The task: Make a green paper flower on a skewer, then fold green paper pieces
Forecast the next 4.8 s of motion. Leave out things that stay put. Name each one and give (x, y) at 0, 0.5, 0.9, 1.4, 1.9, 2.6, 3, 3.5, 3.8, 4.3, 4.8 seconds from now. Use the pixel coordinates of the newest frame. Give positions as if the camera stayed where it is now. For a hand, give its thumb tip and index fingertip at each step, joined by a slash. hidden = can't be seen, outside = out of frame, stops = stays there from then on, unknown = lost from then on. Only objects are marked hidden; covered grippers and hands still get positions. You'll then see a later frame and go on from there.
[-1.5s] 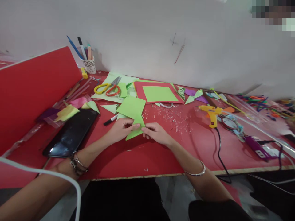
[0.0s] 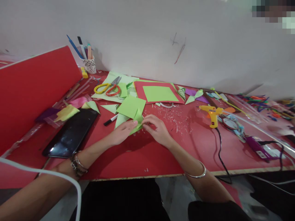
folded green paper triangle: (137, 122) (139, 126) (137, 127) (139, 123) (140, 125) (143, 131) (143, 126) (137, 137) (135, 136) (135, 137) (143, 126)
left hand: (138, 121)/(137, 131) (141, 127)/(135, 133) (137, 121)/(136, 128) (138, 125)/(142, 134) (142, 129)/(141, 130) (141, 129)/(134, 137) (140, 124)/(136, 133) (142, 128)/(138, 133) (139, 124)/(131, 131) (140, 124)/(131, 133) (142, 127)/(139, 137)
right hand: (143, 125)/(142, 125) (144, 125)/(144, 122) (141, 132)/(140, 127) (144, 126)/(143, 127) (144, 123)/(147, 128) (144, 125)/(145, 122) (145, 121)/(145, 132) (140, 131)/(145, 138) (139, 134)/(144, 145) (138, 134)/(144, 143) (143, 124)/(142, 135)

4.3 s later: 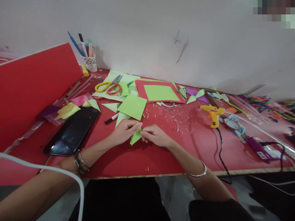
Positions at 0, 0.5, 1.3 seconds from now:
folded green paper triangle: (136, 136) (144, 125) (143, 131)
left hand: (142, 123)/(132, 132) (144, 126)/(140, 136) (145, 132)/(146, 141)
right hand: (140, 133)/(145, 142) (144, 123)/(143, 134) (143, 127)/(144, 140)

